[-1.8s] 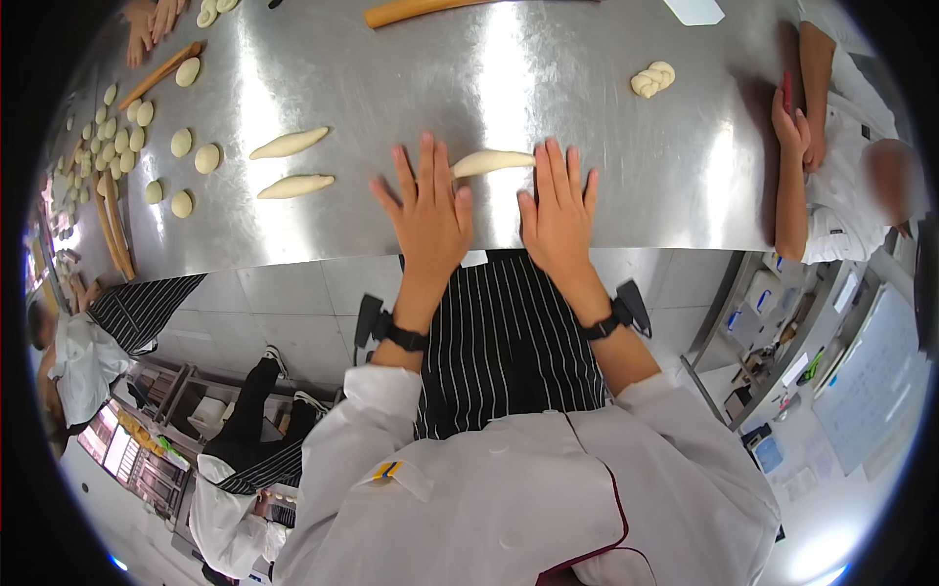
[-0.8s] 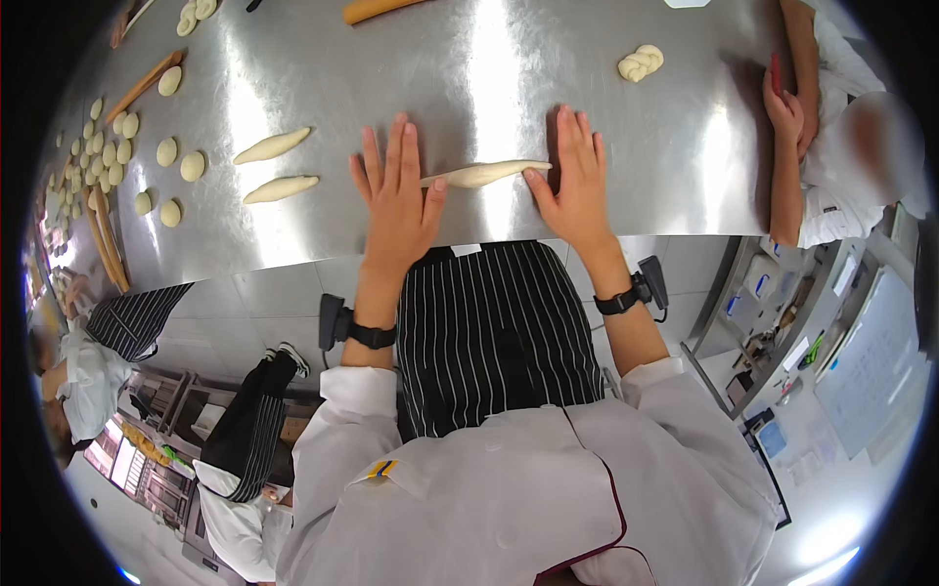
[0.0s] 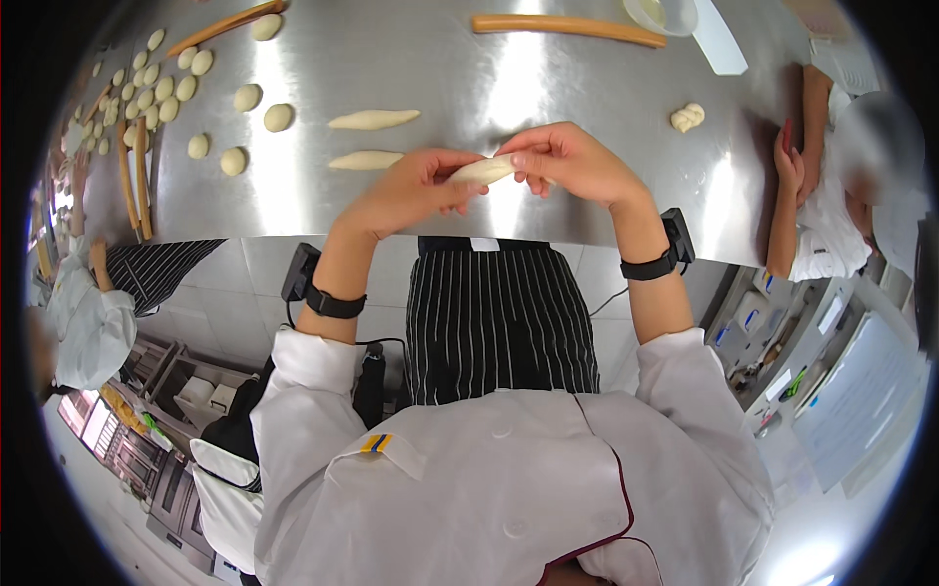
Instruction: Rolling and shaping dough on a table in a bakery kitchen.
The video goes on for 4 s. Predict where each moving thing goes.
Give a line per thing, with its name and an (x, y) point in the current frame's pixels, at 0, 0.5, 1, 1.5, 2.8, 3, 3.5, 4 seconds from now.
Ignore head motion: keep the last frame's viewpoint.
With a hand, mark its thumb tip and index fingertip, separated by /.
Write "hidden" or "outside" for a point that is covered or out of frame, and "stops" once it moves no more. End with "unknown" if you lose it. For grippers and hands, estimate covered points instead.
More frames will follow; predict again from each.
tapered dough roll: (483, 171) (378, 78) (376, 89) (375, 91) (381, 94) (386, 92) (371, 92) (371, 92)
left hand: (474, 184)/(489, 160) (366, 96)/(378, 77) (359, 107)/(368, 84) (343, 119)/(350, 94) (351, 121)/(357, 93) (353, 119)/(358, 93) (300, 125)/(286, 98) (260, 68)/(238, 65)
right hand: (509, 167)/(494, 154) (408, 83)/(404, 71) (432, 98)/(420, 84) (434, 96)/(433, 80) (440, 100)/(436, 88) (455, 96)/(450, 84) (512, 114)/(513, 105) (624, 278)/(625, 277)

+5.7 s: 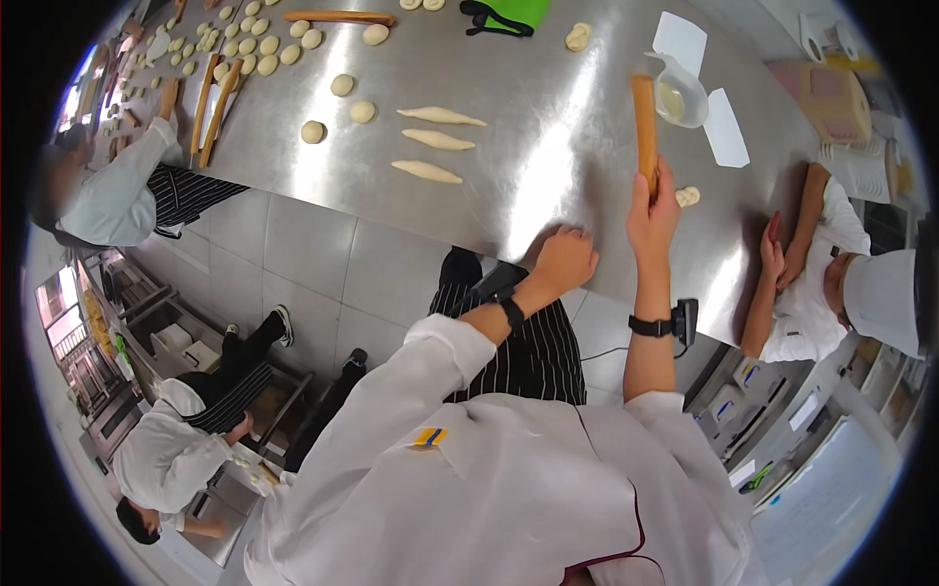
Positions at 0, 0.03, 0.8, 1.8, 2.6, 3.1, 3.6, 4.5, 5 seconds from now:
wooden rolling pin: (646, 144) (652, 155) (663, 222) (643, 276) (611, 263) (586, 236) (584, 236) (594, 208) (602, 170)
left hand: (589, 250)/(581, 247) (593, 249)/(584, 245) (615, 215)/(612, 175) (591, 191)/(590, 153) (584, 190)/(578, 154) (535, 211)/(528, 212) (538, 205)/(544, 173) (553, 177)/(564, 157) (568, 134)/(567, 122)
right hand: (636, 168)/(647, 149) (644, 184)/(657, 164) (651, 245)/(659, 231) (627, 295)/(637, 282) (608, 295)/(619, 275) (586, 248)/(592, 231) (593, 244)/(610, 220) (607, 228)/(621, 207) (616, 199)/(624, 183)

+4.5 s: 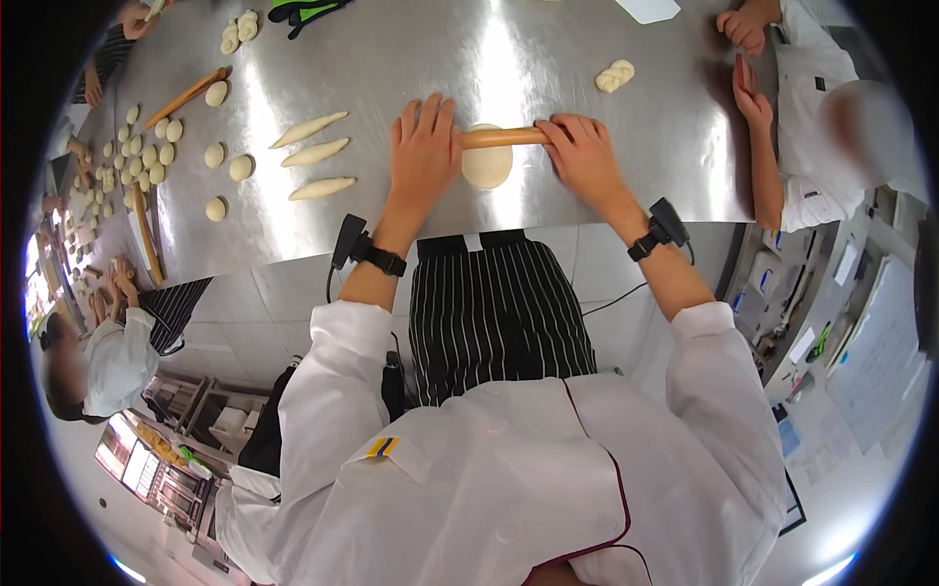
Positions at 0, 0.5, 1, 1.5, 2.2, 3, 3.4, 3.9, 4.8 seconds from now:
wooden rolling pin: (503, 136) (492, 90) (492, 137) (473, 62) (246, 219) (305, 70) (289, 60) stops
piece of pale dough: (486, 157) (480, 152) (484, 156) (480, 149) (492, 152) (496, 154) (488, 165) (500, 172) (483, 171)
left hand: (447, 125)/(448, 97) (436, 73)/(432, 61) (442, 118)/(438, 95) (436, 37)/(424, 33) (266, 243)/(270, 259) (297, 91)/(289, 78) (349, 91)/(338, 71) (502, 187)/(502, 174) (467, 208)/(473, 181)
right hand: (537, 147)/(540, 118) (532, 111)/(533, 89) (514, 150)/(524, 103) (509, 81)/(512, 61) (494, 115)/(495, 88) (500, 123)/(498, 115) (497, 142)/(491, 139) (512, 165)/(503, 157) (503, 198)/(489, 190)

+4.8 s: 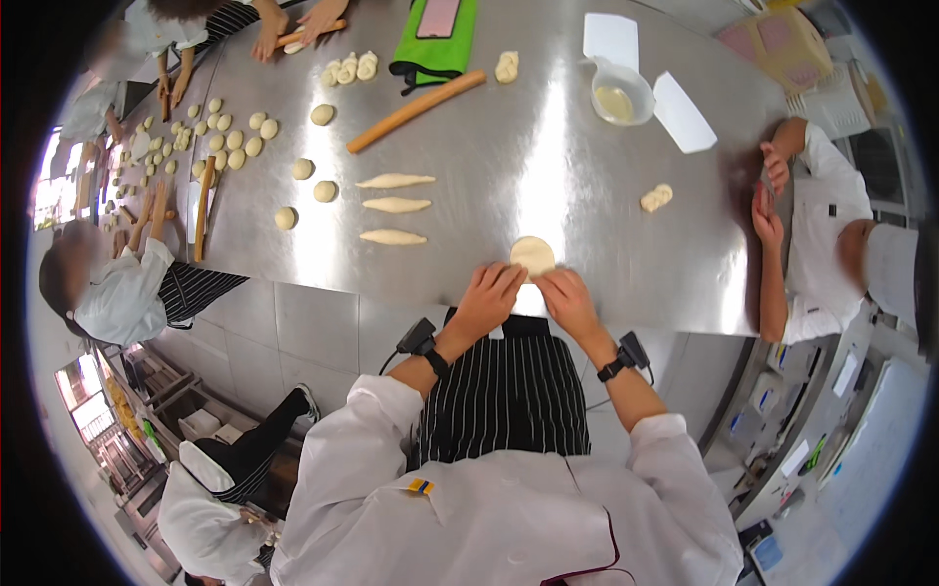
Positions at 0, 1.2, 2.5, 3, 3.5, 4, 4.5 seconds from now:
piece of pale dough: (531, 259) (530, 256) (531, 265) (525, 261) (527, 266) (529, 278) (527, 284)
left hand: (509, 289)/(520, 266) (522, 322)/(528, 285) (520, 263)/(524, 258) (525, 251)/(526, 241) (519, 273)/(525, 267) (517, 283)/(517, 272) (524, 295)/(526, 274)
right hand: (543, 287)/(533, 277) (530, 315)/(536, 287) (539, 261)/(542, 254) (533, 255)/(535, 246) (536, 274)/(538, 268) (537, 290)/(539, 282) (532, 294)/(534, 276)

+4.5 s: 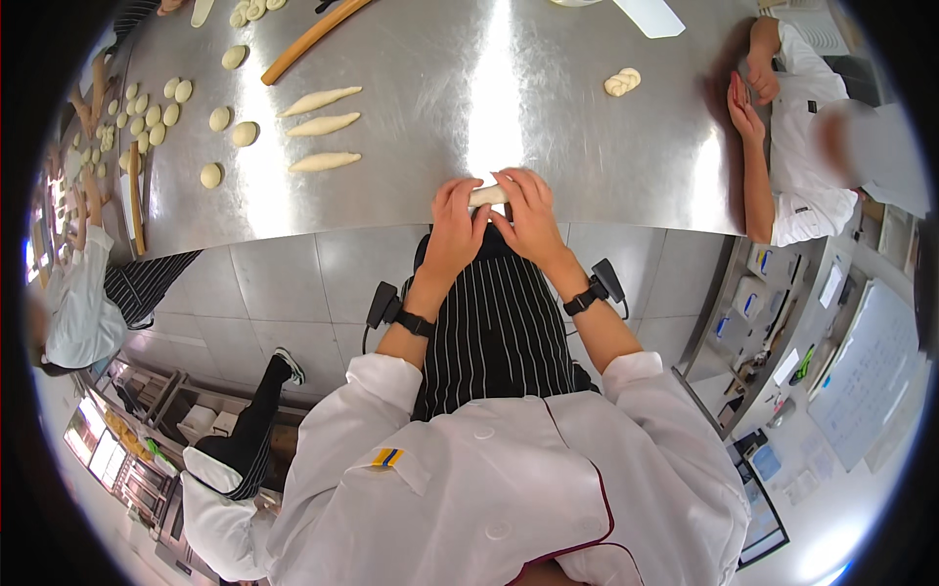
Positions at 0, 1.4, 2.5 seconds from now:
piece of pale dough: (489, 195) (481, 189) (480, 177)
left hand: (487, 207)/(485, 184) (462, 203)/(462, 173) (462, 164)/(456, 126)
right hand: (495, 205)/(495, 185) (509, 201)/(515, 167) (495, 156)/(505, 123)

